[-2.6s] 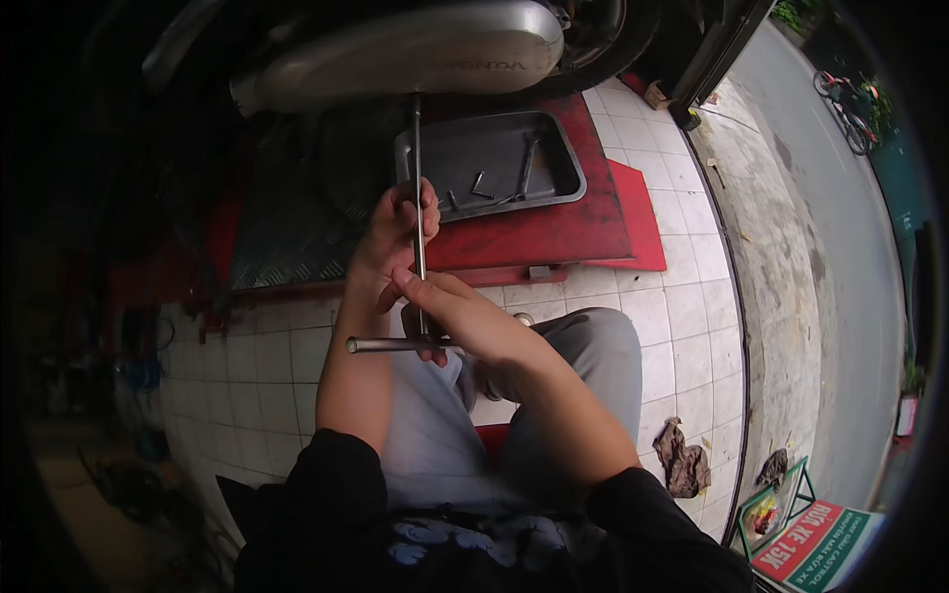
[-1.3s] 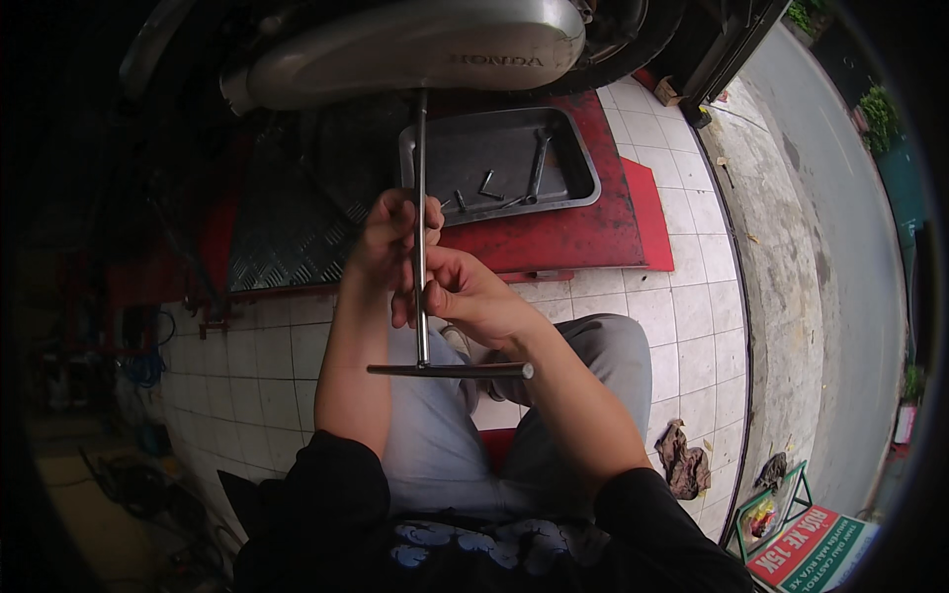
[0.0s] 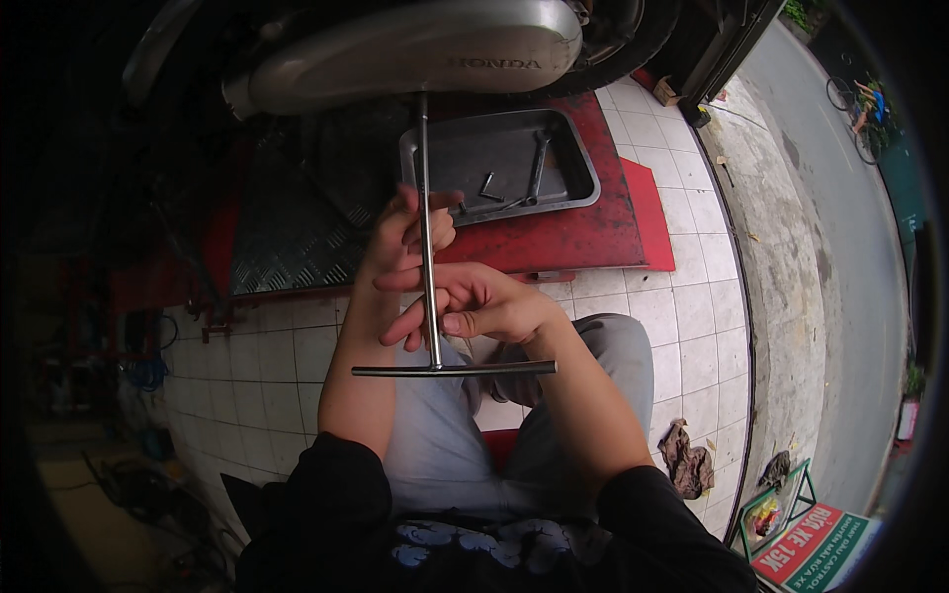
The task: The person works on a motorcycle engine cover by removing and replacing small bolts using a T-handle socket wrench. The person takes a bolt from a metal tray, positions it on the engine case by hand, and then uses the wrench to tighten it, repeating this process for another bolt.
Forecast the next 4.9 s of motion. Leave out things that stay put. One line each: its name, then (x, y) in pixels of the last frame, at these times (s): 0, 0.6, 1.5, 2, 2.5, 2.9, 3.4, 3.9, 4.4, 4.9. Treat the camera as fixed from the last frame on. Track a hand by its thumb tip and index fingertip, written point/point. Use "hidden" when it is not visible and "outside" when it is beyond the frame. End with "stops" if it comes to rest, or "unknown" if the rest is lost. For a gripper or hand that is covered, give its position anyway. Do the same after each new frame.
T-handle socket wrench: (427, 245) (431, 245) (420, 244) (414, 244) (421, 247) (427, 247) (435, 246) (428, 246) (473, 253) (483, 257)
left hand: (412, 193)/(433, 201) (413, 211)/(434, 217) (389, 235)/(445, 240) (384, 238)/(438, 252) (390, 218)/(436, 228) (400, 201)/(442, 208) (414, 197)/(447, 213) (386, 209)/(451, 228) (431, 112)/(409, 116) (430, 106)/(408, 108)
right hand: (445, 320)/(398, 301) (441, 327)/(395, 302) (420, 304)/(400, 289) (417, 340)/(397, 311) (430, 345)/(404, 315) (441, 345)/(400, 307) (451, 330)/(388, 284) (428, 329)/(418, 289) (469, 363)/(467, 334) (475, 355)/(475, 329)

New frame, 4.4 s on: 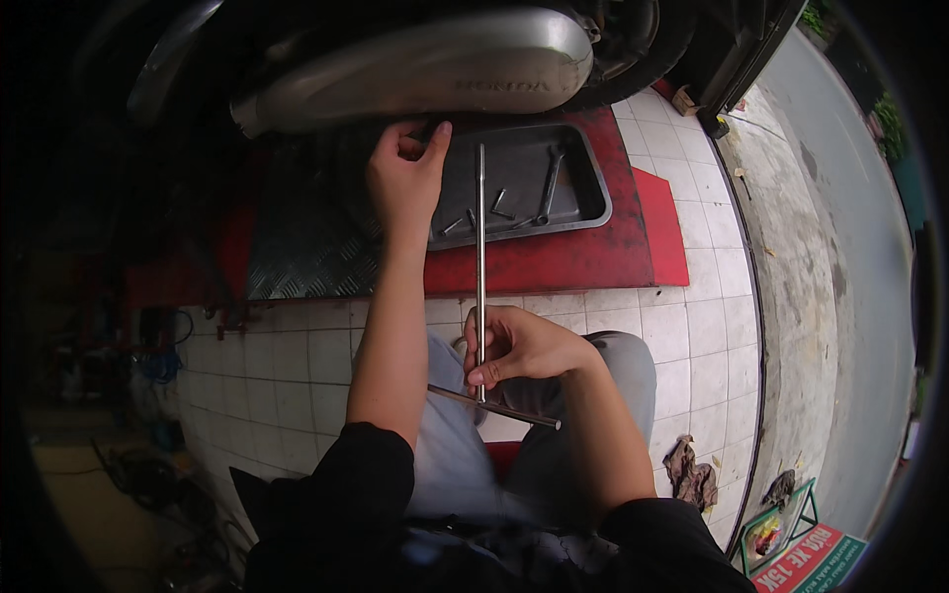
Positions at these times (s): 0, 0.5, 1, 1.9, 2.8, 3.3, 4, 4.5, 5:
left hand: (440, 130)/(420, 132) (440, 124)/(418, 125) (439, 120)/(433, 129) (442, 120)/(431, 116) (442, 119)/(433, 115) (442, 116)/(438, 121) (444, 119)/(428, 116) (441, 119)/(436, 125) (439, 117)/(435, 126)

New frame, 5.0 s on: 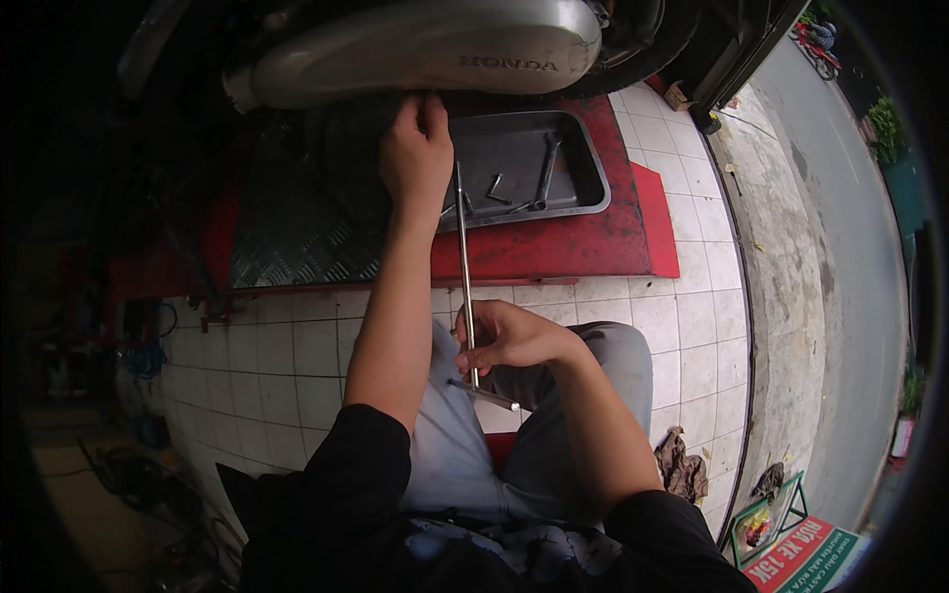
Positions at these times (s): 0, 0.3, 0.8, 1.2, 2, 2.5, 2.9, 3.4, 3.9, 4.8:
T-handle socket wrench: (464, 274) (465, 273) (464, 274) (468, 273) (487, 246) (471, 257) (475, 252) (492, 232) (474, 251) (486, 251)
small steel bolt: hidden hidden (436, 105) (437, 139) hidden hidden (441, 156) hidden hidden (442, 143)
left hand: (438, 98)/(433, 107) (426, 100)/(440, 119) (431, 111)/(436, 129) (430, 146)/(437, 159) (431, 139)/(432, 142) (441, 150)/(441, 156) (434, 154)/(433, 167) (412, 143)/(423, 159) (418, 136)/(435, 129) (431, 133)/(436, 133)
right hand: (461, 364)/(464, 342) (462, 363)/(464, 343) (464, 364)/(466, 344) (466, 358)/(467, 338) (467, 338)/(469, 319) (469, 335)/(461, 320) (468, 335)/(457, 321) (489, 282)/(482, 262) (472, 297)/(486, 250) (484, 292)/(497, 247)

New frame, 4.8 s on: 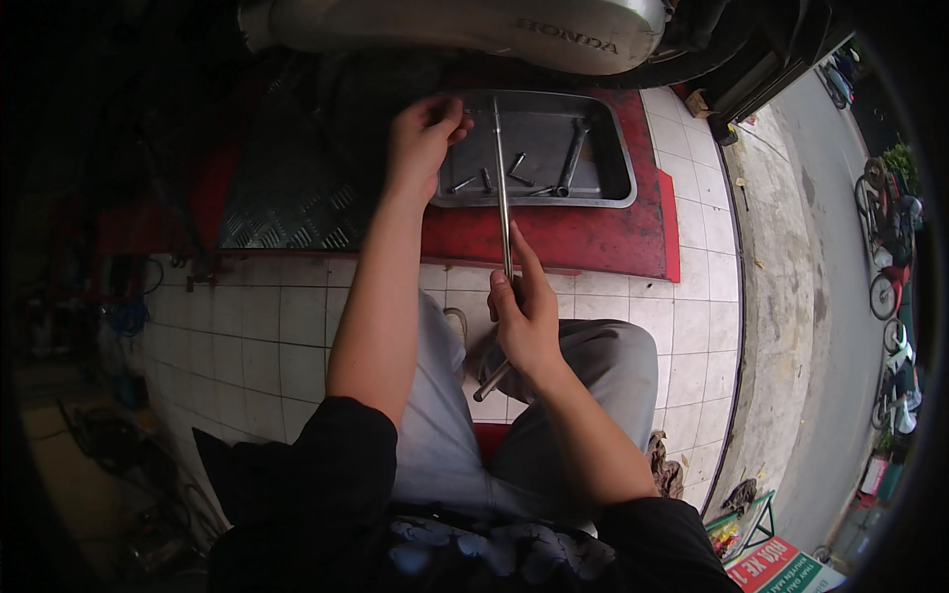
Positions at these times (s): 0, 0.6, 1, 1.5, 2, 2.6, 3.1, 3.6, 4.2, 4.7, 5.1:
left hand: (458, 101)/(462, 101) (462, 119)/(460, 114) (463, 119)/(463, 115) (467, 121)/(464, 113) (467, 107)/(477, 101) (475, 125)/(481, 120) (474, 116)/(475, 114) (472, 117)/(472, 117) (476, 113)/(481, 110) (475, 104)/(486, 94) (478, 109)/(487, 98)
right hand: (498, 277)/(516, 230) (488, 286)/(508, 230) (490, 287)/(513, 231) (491, 287)/(517, 230) (499, 281)/(524, 229) (498, 283)/(519, 228) (495, 288)/(512, 229) (495, 285)/(514, 230) (507, 261)/(506, 262) (502, 267)/(497, 270) (509, 265)/(505, 267)

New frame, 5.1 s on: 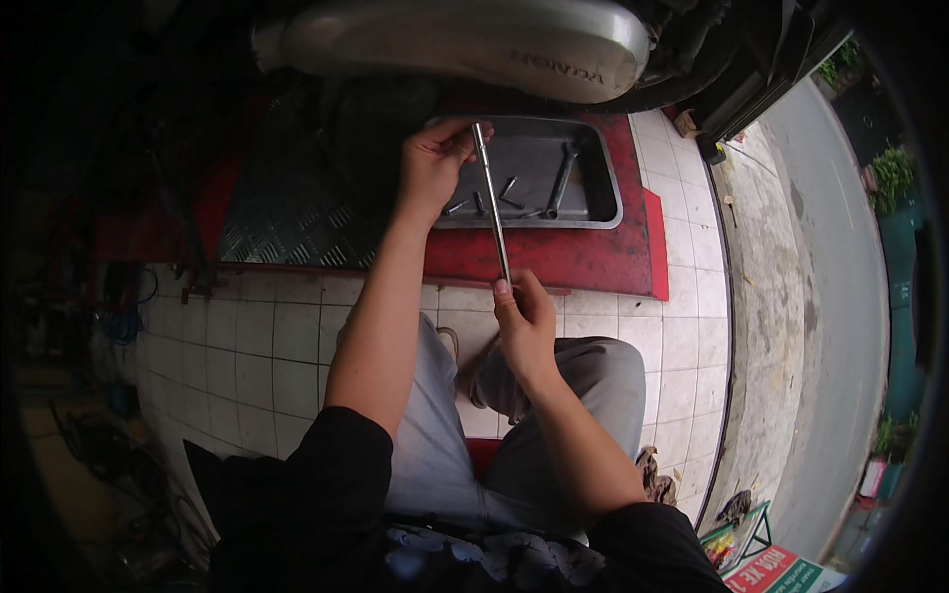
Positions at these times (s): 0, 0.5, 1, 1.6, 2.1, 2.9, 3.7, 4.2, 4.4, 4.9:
T-handle socket wrench: (500, 249) (498, 251) (519, 257) (521, 251) (528, 250) (498, 244) (487, 253) (503, 248) (507, 250) (512, 247)
small steel bolt: (509, 187) (509, 187) (509, 187) (503, 166) (498, 149) hidden hidden hidden hidden hidden
left hand: (473, 134)/(482, 123) (475, 139)/(486, 132) (473, 161)/(469, 150) (505, 180)/(495, 174) (497, 155)/(496, 150) (470, 137)/(477, 129) (480, 132)/(480, 127) (461, 125)/(459, 120) (470, 131)/(468, 127) (472, 132)/(470, 128)
right hand: (500, 284)/(497, 285) (497, 280)/(495, 289) (513, 277)/(505, 286) (516, 269)/(509, 283) (522, 268)/(513, 280) (496, 279)/(489, 288) (489, 277)/(483, 290) (505, 273)/(497, 283) (504, 272)/(498, 280) (512, 267)/(509, 280)

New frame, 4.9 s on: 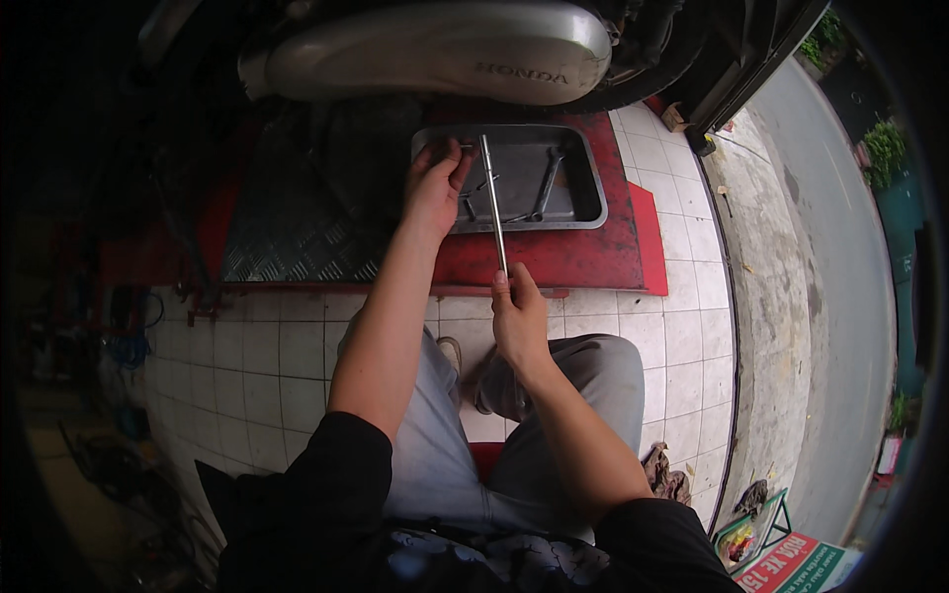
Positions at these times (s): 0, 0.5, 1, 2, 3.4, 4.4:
left hand: (454, 144)/(452, 140) (453, 144)/(450, 143) (465, 184)/(459, 174) (479, 146)/(474, 140) (462, 154)/(471, 148) (460, 144)/(467, 142)

